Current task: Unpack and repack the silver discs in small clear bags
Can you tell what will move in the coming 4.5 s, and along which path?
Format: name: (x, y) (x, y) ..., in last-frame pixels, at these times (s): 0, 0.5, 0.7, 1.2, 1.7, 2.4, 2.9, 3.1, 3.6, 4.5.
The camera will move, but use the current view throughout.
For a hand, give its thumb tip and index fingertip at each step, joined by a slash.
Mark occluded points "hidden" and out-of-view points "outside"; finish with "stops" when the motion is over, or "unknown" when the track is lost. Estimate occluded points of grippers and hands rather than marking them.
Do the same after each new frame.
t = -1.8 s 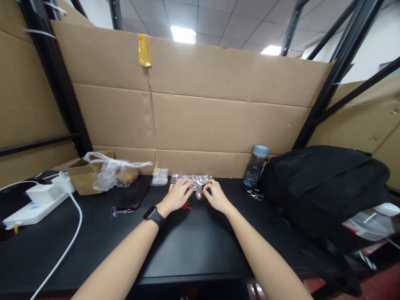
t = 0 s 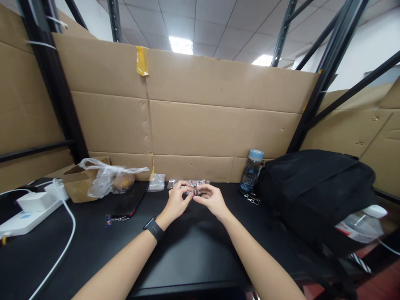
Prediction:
silver disc: hidden hidden hidden hidden hidden (205, 199) (204, 190) (204, 190) (197, 194) (203, 192)
silver disc: (195, 193) (194, 193) (191, 193) (192, 193) (192, 195) (188, 197) (186, 192) (186, 192) (193, 194) hidden
left hand: (193, 193)/(194, 193) (192, 194)/(193, 194) (192, 195)/(193, 196) (191, 193)/(194, 192) (195, 200)/(195, 200) (186, 194)/(188, 196) (188, 193)/(189, 194) (190, 192)/(190, 193) (192, 194)/(193, 195) (153, 190)/(156, 190)
right hand: (195, 199)/(197, 190) (194, 199)/(197, 192) (194, 198)/(196, 196) (197, 197)/(199, 202) (198, 196)/(199, 197) (207, 196)/(206, 197) (202, 189)/(202, 191) (201, 189)/(203, 191) (196, 194)/(196, 187) (199, 194)/(201, 185)

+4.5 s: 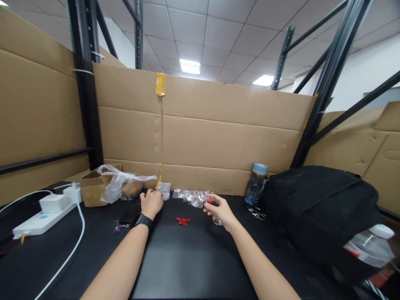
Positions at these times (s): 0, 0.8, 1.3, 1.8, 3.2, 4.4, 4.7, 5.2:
silver disc: (208, 203) (210, 203) (210, 203) (210, 204) (209, 212) (203, 219) (201, 217) (201, 215)
small clear bag: (162, 191) (163, 190) (174, 186) (190, 210) (199, 215) (198, 220) stops
left hand: (160, 199)/(162, 199) (159, 199)/(161, 199) (175, 189)/(178, 187) (186, 215)/(185, 216) (194, 227)/(199, 225) (190, 233)/(200, 232) stops
right hand: (205, 205)/(206, 196) (206, 204)/(207, 196) (207, 204)/(207, 196) (207, 204)/(207, 196) (206, 223)/(205, 212) (200, 229)/(200, 224) (201, 224)/(201, 220) (201, 218)/(203, 213)

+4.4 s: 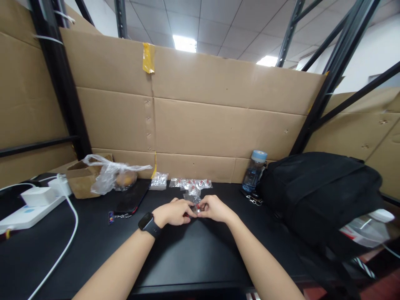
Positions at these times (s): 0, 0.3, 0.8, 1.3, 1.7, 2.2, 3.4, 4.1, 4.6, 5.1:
silver disc: (201, 207) (199, 206) (199, 203) (196, 203) (196, 203) (197, 201) (195, 197) (196, 196) (196, 201) (195, 191)
small clear bag: (196, 208) (195, 207) (197, 208) (194, 208) (195, 208) (195, 208) (195, 199) (196, 197) (196, 202) (195, 191)
left hand: (188, 221)/(198, 220) (188, 223)/(199, 220) (187, 224)/(199, 219) (185, 220)/(195, 221) (191, 224)/(195, 219) (184, 216)/(194, 207) (188, 201)/(188, 198) (190, 200)/(194, 200) (192, 200)/(192, 198) (171, 187)/(173, 184)
right hand: (198, 217)/(198, 212) (199, 212)/(199, 208) (199, 206)/(201, 201) (197, 202)/(197, 196) (197, 206)/(197, 202) (195, 203)/(195, 198) (204, 202)/(201, 200) (202, 201)/(200, 201) (201, 197)/(200, 199) (205, 197)/(202, 198)

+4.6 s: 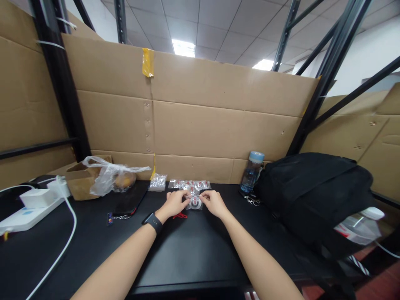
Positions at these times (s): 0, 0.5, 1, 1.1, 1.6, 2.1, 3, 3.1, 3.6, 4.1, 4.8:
silver disc: (195, 202) (193, 192) stops
silver disc: hidden hidden (214, 207) (213, 206) (210, 201) (208, 198) (197, 192) (197, 192) (197, 192) (196, 192) (197, 199)
small clear bag: (195, 203) (193, 192) stops
small red band: hidden hidden hidden hidden hidden (183, 199) (193, 192) (193, 192) (193, 192) (194, 192) (195, 198)
left hand: (190, 200)/(191, 199) (170, 188)/(172, 185) (176, 212)/(182, 211) (172, 214)/(180, 213) (171, 208)/(172, 205) (180, 198)/(181, 200) (193, 191)/(195, 191) (193, 190)/(194, 190) (194, 192)/(195, 192) (193, 192)/(195, 192) (198, 205)/(199, 199)
right hand: (200, 198)/(199, 200) (203, 198)/(200, 198) (214, 214)/(210, 203) (213, 214)/(209, 203) (209, 208)/(207, 199) (207, 205)/(206, 196) (196, 200)/(198, 188) (196, 200)/(198, 188) (196, 200)/(198, 189) (196, 199)/(199, 194) (199, 198)/(199, 200)

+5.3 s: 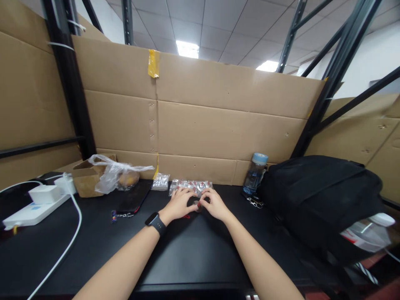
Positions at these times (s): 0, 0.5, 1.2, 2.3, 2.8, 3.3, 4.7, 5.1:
silver disc: hidden (212, 210) (211, 205) (200, 192) (199, 189) (199, 195) (193, 201) (190, 201)
small red band: hidden (183, 215) (191, 198) (198, 191) (199, 192) hidden hidden hidden
left hand: (197, 206)/(197, 197) (179, 219)/(181, 215) (194, 202)/(192, 198) (196, 192)/(198, 193) (196, 192)/(197, 194) (198, 198)/(201, 199) (196, 202)/(195, 204) (187, 199)/(188, 200)
right hand: (201, 201)/(201, 202) (207, 216)/(206, 201) (212, 210)/(208, 200) (199, 199)/(202, 192) (201, 195)/(201, 195) (204, 200)/(202, 200) (199, 200)/(199, 201) (199, 207)/(194, 206)

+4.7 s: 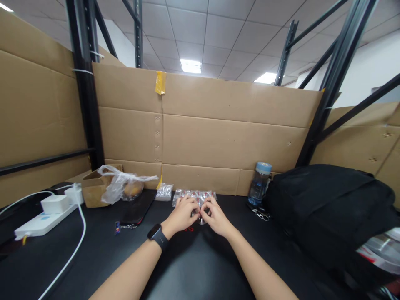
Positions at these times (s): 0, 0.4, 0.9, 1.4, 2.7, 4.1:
silver disc: (202, 220) (200, 218) (201, 219) (208, 199) (207, 204) (215, 202)
silver disc: (196, 212) (193, 212) (193, 211) (188, 198) hidden hidden
small clear bag: hidden hidden hidden hidden (186, 198) (201, 215)
left hand: (199, 213)/(198, 215) (189, 210)/(191, 211) (191, 208)/(191, 210) (193, 198)/(190, 199) (185, 196)/(187, 197) (197, 228)/(200, 223)
right hand: (202, 211)/(201, 212) (202, 218)/(197, 217) (204, 217)/(201, 222) (207, 199)/(206, 199) (201, 211)/(201, 198) (211, 208)/(210, 195)

